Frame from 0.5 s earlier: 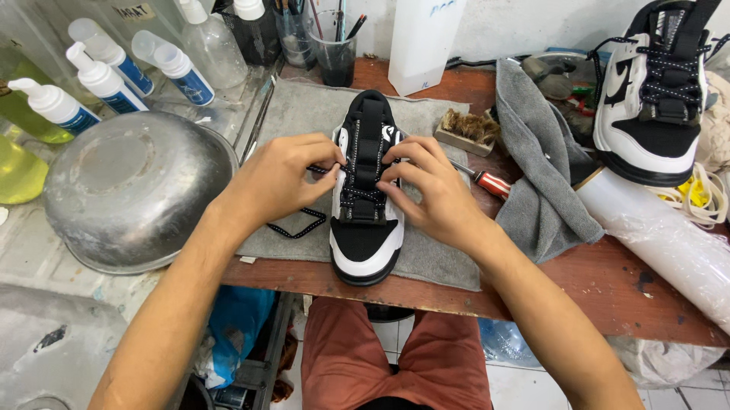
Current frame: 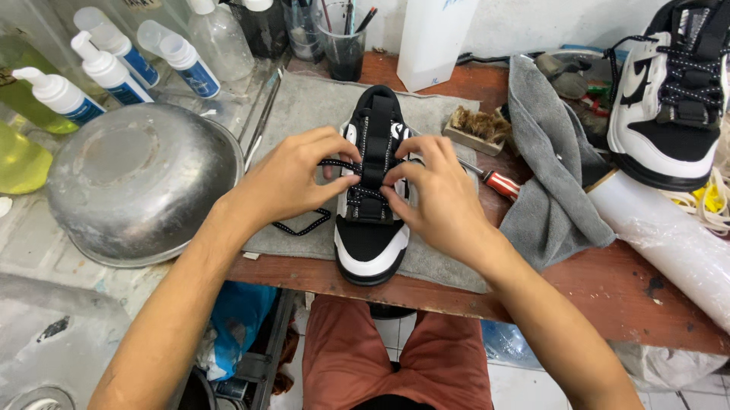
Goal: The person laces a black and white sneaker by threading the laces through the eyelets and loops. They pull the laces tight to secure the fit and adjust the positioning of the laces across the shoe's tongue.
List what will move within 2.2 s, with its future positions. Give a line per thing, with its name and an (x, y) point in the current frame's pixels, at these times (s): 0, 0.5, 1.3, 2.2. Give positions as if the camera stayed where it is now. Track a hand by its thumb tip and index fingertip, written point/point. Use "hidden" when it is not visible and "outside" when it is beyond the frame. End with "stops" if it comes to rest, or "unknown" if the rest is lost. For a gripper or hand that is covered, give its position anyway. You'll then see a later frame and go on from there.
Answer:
left hand: (351, 181)/(358, 162) (351, 181)/(358, 164) (352, 183)/(357, 168) (298, 164)/(299, 161)
right hand: (389, 189)/(391, 187) (391, 195)/(391, 182) (387, 193)/(392, 180) (387, 181)/(389, 164)

